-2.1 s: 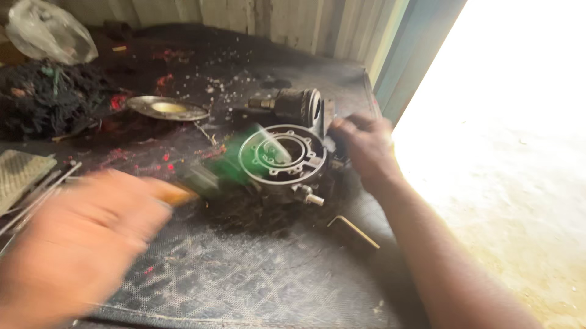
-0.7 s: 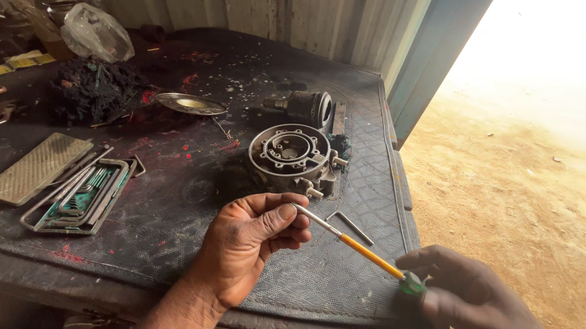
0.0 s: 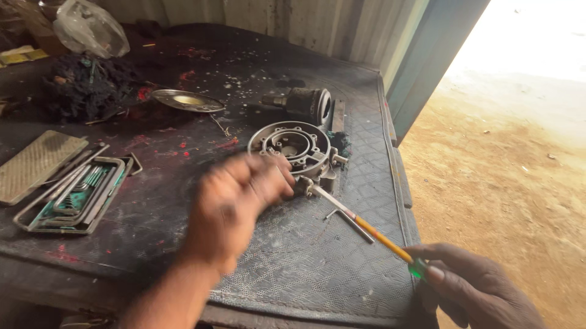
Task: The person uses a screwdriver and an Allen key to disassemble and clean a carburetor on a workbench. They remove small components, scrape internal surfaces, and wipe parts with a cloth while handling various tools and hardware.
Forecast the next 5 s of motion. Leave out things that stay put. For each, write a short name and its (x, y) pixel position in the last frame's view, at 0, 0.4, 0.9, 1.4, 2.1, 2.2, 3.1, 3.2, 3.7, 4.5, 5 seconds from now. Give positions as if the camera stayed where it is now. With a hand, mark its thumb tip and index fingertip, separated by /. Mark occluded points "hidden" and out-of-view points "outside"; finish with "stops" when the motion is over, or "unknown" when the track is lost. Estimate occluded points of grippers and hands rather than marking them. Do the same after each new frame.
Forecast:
screwdriver shaft with yellow sleeve: (381, 238) (380, 236) (386, 244) (387, 242) (360, 260) (362, 245) (388, 243) (387, 243) (400, 232) stops
green screwdriver handle: (418, 269) (418, 266) (425, 273) (427, 271) (406, 290) (417, 287) (440, 285) (440, 285) (454, 257) (450, 251) (446, 259)
round metal carburetor body: (290, 155) (298, 159) stops
left hand: (276, 176)/(286, 176) (336, 139)/(294, 109) (343, 148)/(299, 124) (342, 147)/(298, 120) (343, 149)/(300, 125) (343, 149)/(301, 125) (342, 149)/(301, 127) (342, 148)/(302, 128) (344, 149)/(301, 127) (347, 154)/(303, 133) (349, 148)/(304, 133)
right hand: (434, 269)/(421, 260) (421, 270)/(416, 259) (432, 280)/(424, 267) (436, 277)/(427, 266) (405, 305)/(393, 266) (407, 289)/(406, 258) (425, 286)/(426, 259) (423, 286)/(426, 259) (449, 262)/(448, 253) (441, 266)/(441, 256) (440, 271)/(443, 263)

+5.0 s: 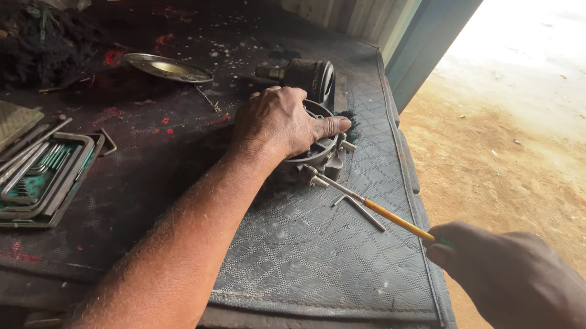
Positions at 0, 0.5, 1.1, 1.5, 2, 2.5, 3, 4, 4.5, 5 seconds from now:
screwdriver shaft with yellow sleeve: (396, 219) (391, 219) (382, 250) (379, 130) (342, 149) (326, 92) (268, 77) (238, 107) (228, 117) (228, 117)
green screwdriver handle: (444, 244) (439, 265) (434, 289) (401, 167) (356, 197) (372, 170) (295, 139) (222, 168) stops
round metal carburetor body: (300, 143) (300, 141) (293, 144) (285, 142) (282, 144) (305, 135) (305, 135) (305, 135) (310, 138) (305, 117)
L-shaped Allen key: (363, 211) (363, 211) (363, 211) (363, 211) (363, 211) hidden hidden (330, 217) (321, 224) (314, 241)
left hand: (353, 130)/(301, 112) (351, 127)/(302, 114) (338, 131)/(294, 98) (288, 81)/(273, 93) (275, 69)/(273, 81) (328, 74)/(345, 100) (264, 42)/(279, 86) (292, 110)/(253, 76) (305, 207)/(300, 110) (286, 179)/(279, 92)
right hand: (440, 257)/(440, 248) (425, 249)/(427, 245) (422, 285)/(416, 265) (387, 180)/(381, 144) (338, 229)/(334, 194) (334, 192)/(347, 164) (286, 201)/(288, 176) (336, 223)/(338, 213) (334, 225)/(337, 218) (327, 239)/(334, 228)

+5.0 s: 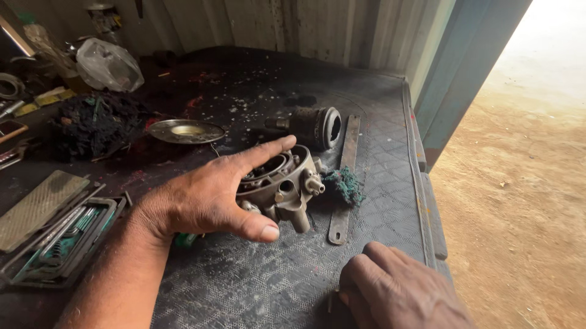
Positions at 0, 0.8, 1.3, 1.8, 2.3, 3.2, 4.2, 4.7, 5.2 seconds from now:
green screwdriver handle: (185, 240) (185, 240) (185, 240) (185, 240) (185, 240) (185, 240) (185, 240) (185, 240) (209, 188)
round metal carburetor body: (273, 180) (282, 191) (276, 191) (279, 189) (280, 190) (279, 191) (279, 190) (262, 193) (262, 193)
L-shaped Allen key: (331, 298) hidden hidden (311, 204) (317, 207) (312, 208) (338, 199) (350, 195) (335, 215)
left hand: (270, 239)/(285, 142) (316, 264)/(318, 150) (320, 268)/(321, 154) (317, 268)/(319, 153) (315, 266)/(317, 152) (314, 266)/(316, 155) (317, 267)/(316, 158) (240, 149)/(227, 151) (223, 177)/(231, 171)
right hand: (347, 297)/(356, 284) (359, 223)/(367, 216) (352, 213)/(344, 201) (341, 206)/(342, 200) (349, 202)/(347, 198) (350, 204)/(341, 195) (341, 205)/(334, 197) (388, 185)/(380, 178) (369, 208)/(368, 178)

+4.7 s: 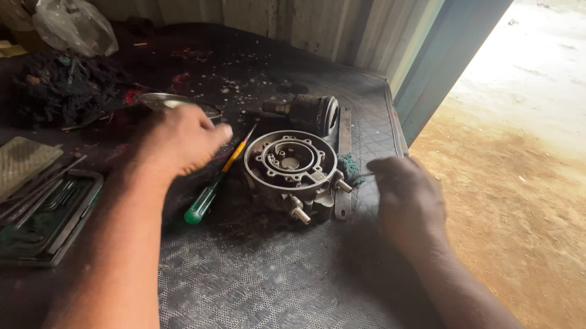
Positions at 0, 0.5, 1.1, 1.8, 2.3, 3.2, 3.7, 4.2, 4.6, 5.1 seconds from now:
screwdriver shaft with yellow sleeve: (235, 155) (231, 148) (216, 77) (238, 80) (241, 78) (220, 87) (337, 117) (391, 234) (386, 243) (363, 228)
green screwdriver handle: (201, 205) (220, 170) (252, 113) (250, 116) (261, 110) (261, 139) hidden hidden hidden hidden
L-shaped Allen key: (365, 175) (351, 193) (335, 213) stops
flat steel blade: (344, 144) (344, 144) (342, 136) outside (322, 55) (353, 112) (357, 124) (365, 147) stops
left hand: (235, 130)/(217, 132) (210, 159)/(218, 154) (236, 82)/(234, 79) (255, 83)/(244, 73) (262, 74)/(251, 69) (227, 75)/(233, 90) (336, 131)/(321, 120) (318, 143)/(292, 123) (310, 147)/(288, 123) (315, 148)/(292, 119)
right hand: (378, 173)/(370, 166) (358, 194)/(358, 166) (333, 152)/(354, 160) (311, 96)/(314, 61) (320, 107)/(299, 93) (370, 143)/(371, 126) (331, 126)/(328, 106) (392, 237)/(404, 230) (371, 241)/(373, 230) (354, 229)/(350, 221)

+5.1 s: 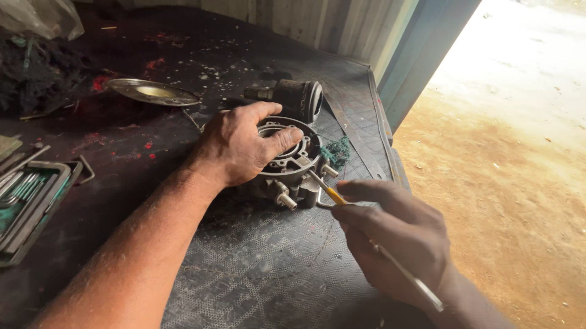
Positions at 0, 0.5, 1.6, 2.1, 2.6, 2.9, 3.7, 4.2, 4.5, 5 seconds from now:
screwdriver shaft with yellow sleeve: (351, 214) (377, 178) (387, 207) (386, 213) (387, 203) (384, 201) (387, 204) (387, 190) (381, 213) (412, 193)
left hand: (300, 136)/(276, 107) (293, 138)/(273, 107) (284, 138)/(278, 104) (288, 138)/(280, 105) stops
right hand: (341, 216)/(337, 208) (368, 173)/(357, 166) (350, 197)/(345, 187) (349, 196)/(347, 187) (359, 193)/(351, 183) (363, 197)/(351, 186) (363, 195)/(353, 186) (368, 178)/(357, 169) (355, 204)/(350, 197) (387, 186)/(382, 180)

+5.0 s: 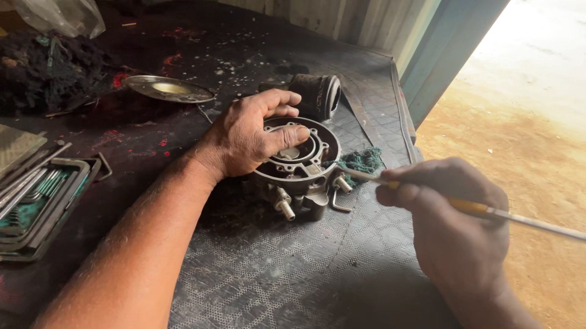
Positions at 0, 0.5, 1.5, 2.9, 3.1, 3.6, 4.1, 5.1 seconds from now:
screwdriver shaft with yellow sleeve: (435, 197) (407, 231) (410, 221) (432, 195) (443, 190) (419, 182) (417, 201) (386, 228)
round metal carburetor body: (296, 159) (298, 160) (301, 159) (300, 158) (290, 158) (288, 151) (271, 167) (249, 161)
left hand: (306, 134)/(292, 98) (305, 136)/(292, 101) (308, 136)/(296, 102) (309, 133)/(288, 95) (286, 193)/(264, 98) (279, 183)/(281, 143) (296, 137)/(316, 126) (301, 142)/(285, 105)
right hand: (407, 189)/(402, 182) (365, 213)/(371, 207) (371, 205)/(374, 200) (406, 184)/(402, 174) (419, 173)/(415, 166) (386, 164)/(389, 160) (384, 183)/(391, 178) (348, 226)/(352, 208)

